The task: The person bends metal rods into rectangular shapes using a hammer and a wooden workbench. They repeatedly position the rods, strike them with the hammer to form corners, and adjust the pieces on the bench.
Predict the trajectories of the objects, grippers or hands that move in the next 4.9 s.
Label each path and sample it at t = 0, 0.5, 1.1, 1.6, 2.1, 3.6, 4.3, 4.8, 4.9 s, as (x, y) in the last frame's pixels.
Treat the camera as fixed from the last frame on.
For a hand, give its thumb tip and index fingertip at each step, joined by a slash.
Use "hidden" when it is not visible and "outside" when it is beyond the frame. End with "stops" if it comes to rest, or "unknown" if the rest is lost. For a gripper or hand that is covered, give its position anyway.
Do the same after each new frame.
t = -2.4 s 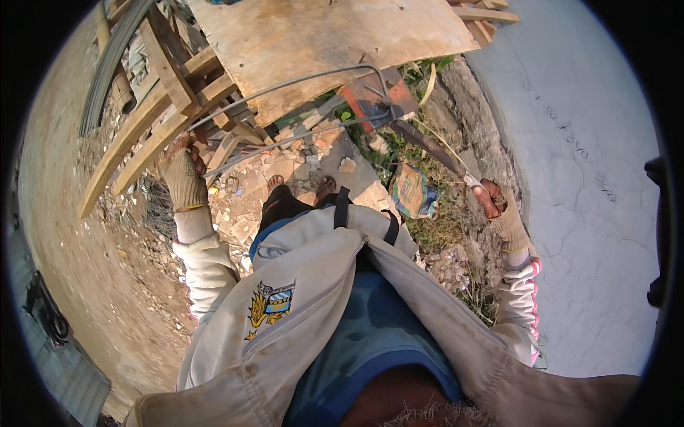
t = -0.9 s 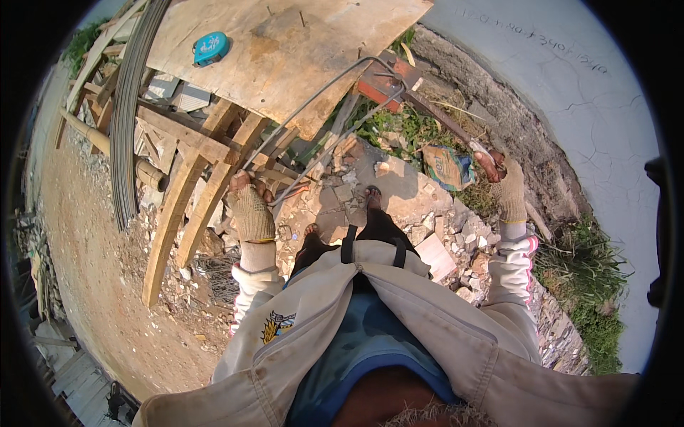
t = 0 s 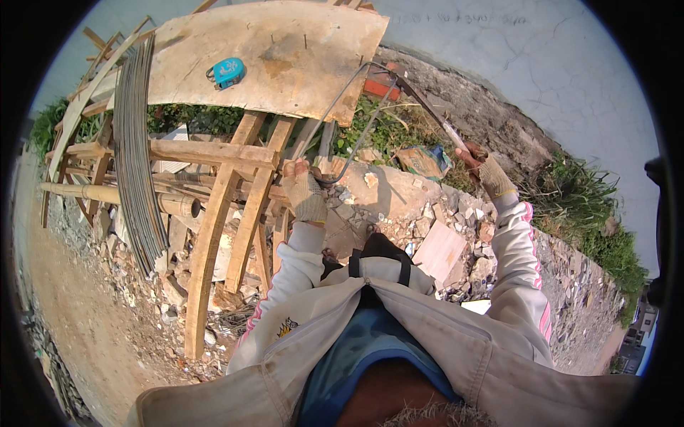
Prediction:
rusty metal bending lever: (447, 128) (448, 140) (442, 145) (453, 159) (418, 178) (363, 180) (402, 197) (485, 166) (463, 182)
bent steel rod stirrup: (337, 101) (334, 100) (331, 98) (336, 101) (335, 104) (333, 106) (342, 103) (369, 98) (374, 110)
left hand: (298, 157)/(306, 163) (290, 160)/(300, 166) (285, 161)/(295, 165) (297, 158)/(300, 163) (312, 158)/(312, 163) (319, 159)/(317, 165) (319, 154)/(316, 159) (331, 154)/(333, 164) (326, 167)/(327, 174)
right hand: (460, 149)/(463, 163) (488, 196)/(495, 212) (498, 223)/(501, 239) (497, 250)/(499, 271) (429, 291)/(421, 306) (354, 287)/(336, 289) (386, 286)/(383, 300) (438, 234)/(441, 243) (443, 228)/(447, 241)

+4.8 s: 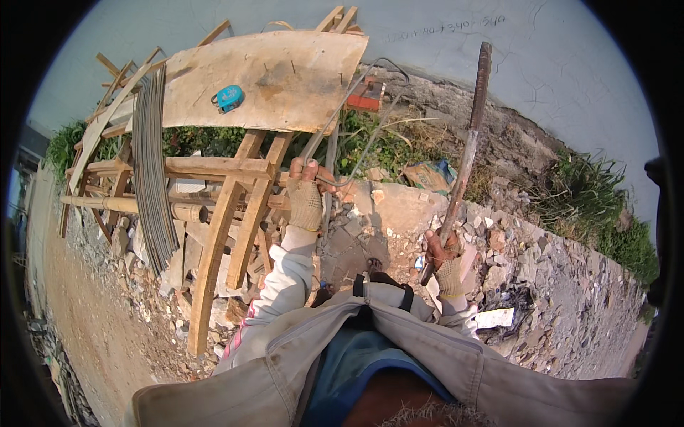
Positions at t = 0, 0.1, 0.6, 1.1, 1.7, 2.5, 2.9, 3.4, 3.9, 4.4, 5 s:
rusty metal bending lever: (468, 160) (454, 182) (425, 207) (406, 223) (426, 261) (418, 210) (405, 114) (337, 31) (317, 33) (322, 39) (325, 36)
bent steel rod stirrup: (342, 107) (349, 118) (314, 310) hidden hidden hidden hidden hidden hidden hidden hidden
plywood board with nails: (254, 81) (254, 81) (254, 81) (254, 81) (259, 85) (260, 93) (261, 95) (263, 93) (257, 99) (248, 98) (265, 101)
left hand: (314, 159)/(317, 168) (311, 172)/(313, 178) (315, 319)/(313, 319) (288, 346)/(289, 346) (320, 127)/(325, 136) (308, 129)/(313, 133) (316, 143)/(308, 141) (284, 153)/(289, 152) (271, 158)/(280, 174) (280, 151)/(292, 164) (282, 141)/(296, 153)
right hand: (429, 232)/(434, 241) (438, 229)/(444, 242) (436, 253)/(440, 257) (424, 225)/(424, 231) (424, 261)/(429, 263) (434, 238)/(441, 242) (412, 141)/(422, 144) (356, 41)/(356, 37) (337, 40)/(337, 38) stops

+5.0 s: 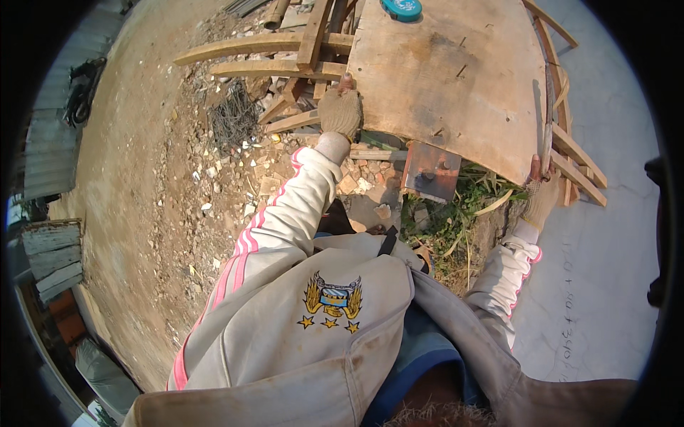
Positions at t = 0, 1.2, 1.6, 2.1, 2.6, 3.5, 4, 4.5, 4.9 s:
rusty metal bending lever: (548, 137) (554, 127) (552, 130) (547, 129) (547, 133) (557, 139) (577, 147) (480, 294) (432, 274)
plywood board with nails: (449, 64) (462, 45) (466, 50) (459, 36) (457, 40) (469, 68) (474, 42) (468, 46) (470, 62)
left hand: (349, 74)/(353, 97) (361, 77)/(363, 87) (360, 76)/(364, 84) (370, 73)/(363, 83) (328, 98)/(350, 99) (394, 122)/(402, 132) (362, 107)/(386, 101) (388, 118)/(396, 119) (387, 125)/(403, 126)
right hand: (536, 157)/(548, 157) (542, 153)/(547, 157) (539, 152)/(542, 161) (537, 148)/(546, 148) (536, 153)/(546, 156) (545, 162)/(549, 171) (554, 171)/(562, 175) (467, 303)/(462, 303) (406, 316)/(402, 318)

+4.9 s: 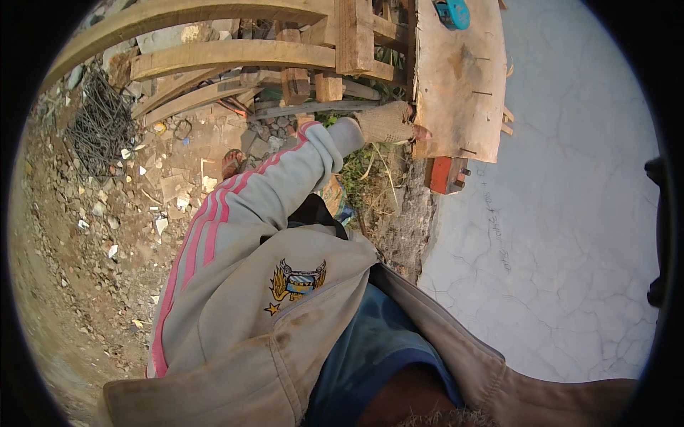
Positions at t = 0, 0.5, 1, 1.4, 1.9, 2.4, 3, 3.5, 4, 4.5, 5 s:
rusty metal bending lever: (401, 216) (346, 214) (380, 226) (409, 235) (446, 249) (441, 212) (427, 255) (415, 275) (414, 285) (422, 267) (426, 267)
thin steel rod: hidden hidden hidden hidden (526, 48) (511, 144) (449, 186) (431, 190) (446, 192) (448, 174) (450, 167)
plywood board with nails: (462, 59) (458, 46) stops
left hand: (424, 139)/(418, 127) (315, 164)/(303, 164) outside outside (449, 81)/(427, 89) (449, 226)/(447, 220) (424, 254)/(418, 251) (416, 248)/(405, 246) (446, 203)/(448, 186) (425, 180)/(430, 162) (418, 185)/(418, 166)
right hand: (396, 255)/(392, 258) (381, 238)/(376, 241) (377, 223)/(371, 224) (384, 232)/(378, 232) (429, 242)/(424, 238) (420, 222)/(421, 216) (409, 268)/(405, 264) (398, 289)/(398, 288) (396, 294)/(395, 296) (418, 292)/(412, 279) (419, 289)/(413, 280)

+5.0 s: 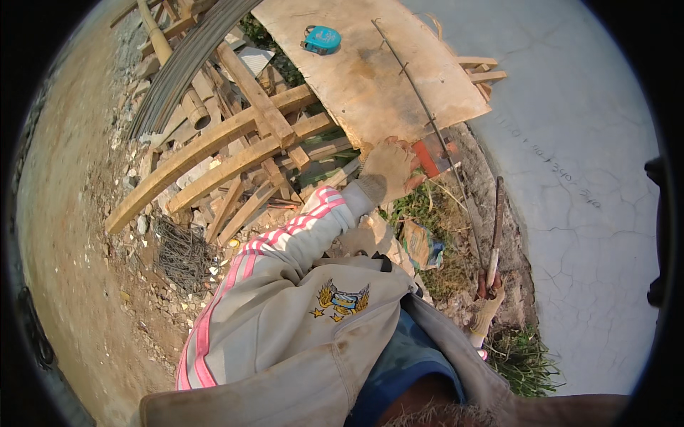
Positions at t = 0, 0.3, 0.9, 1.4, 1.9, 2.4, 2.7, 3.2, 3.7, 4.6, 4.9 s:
rusty metal bending lever: (495, 254) (491, 256) (489, 258) (482, 264) (479, 268) (484, 223) (481, 200) (474, 186) (468, 181) (482, 223) (470, 234)
thin steel rod: (444, 147) (443, 151) (442, 153) (446, 161) (444, 161) (445, 172) (444, 173) (439, 171) (442, 173) (437, 201) (422, 194)
left hand: (417, 182)/(406, 167) (424, 174)/(408, 161) (444, 176)/(445, 154) (441, 168)/(447, 145) (433, 161)/(438, 141) (430, 149)/(434, 133) (430, 147)/(433, 127) (429, 146)/(428, 126) (430, 145)/(429, 126) (379, 308)/(388, 310) (337, 271)/(336, 269)
right hand: (497, 280)/(489, 274) (491, 279)/(486, 273) (496, 285)/(487, 275) (464, 285)/(467, 284) (467, 292)/(477, 289) (488, 248)/(498, 260) (499, 214)/(504, 225) (495, 198)/(500, 202) (519, 221)/(524, 222) (502, 303)/(504, 303) (471, 316)/(478, 322)

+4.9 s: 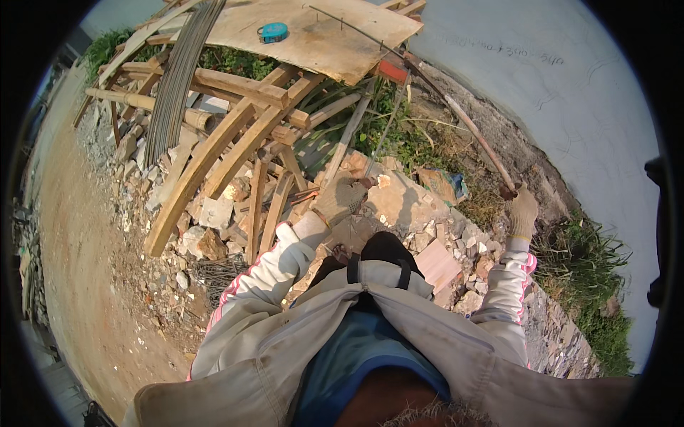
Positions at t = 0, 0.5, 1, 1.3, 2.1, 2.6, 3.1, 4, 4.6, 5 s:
rusty metal bending lever: (466, 120) (467, 123) (475, 124) (467, 135) (438, 144) (428, 144) (420, 143) (479, 85) (455, 44) (441, 56)
thin steel rod: (403, 88) (408, 85) (389, 87) (382, 83) (379, 76) (384, 73) (382, 72) (393, 31) (379, 32) (380, 55)
left hand: (373, 181)/(373, 186) (377, 184)/(368, 194) (361, 168)/(356, 173) (335, 149)/(331, 150) (291, 122)/(295, 119) (284, 124)/(285, 117) (278, 115)/(283, 113) (324, 115)/(320, 113) (312, 120)/(305, 131) (305, 121)/(298, 126)
right hand: (510, 187)/(520, 191) (515, 194)/(519, 211) (516, 201)/(526, 218) (500, 217)/(513, 228) (447, 228)/(459, 245) (437, 235)/(443, 254) (423, 239)/(429, 255) (448, 150)/(453, 168) (464, 98)/(464, 103) (468, 110)/(470, 110)

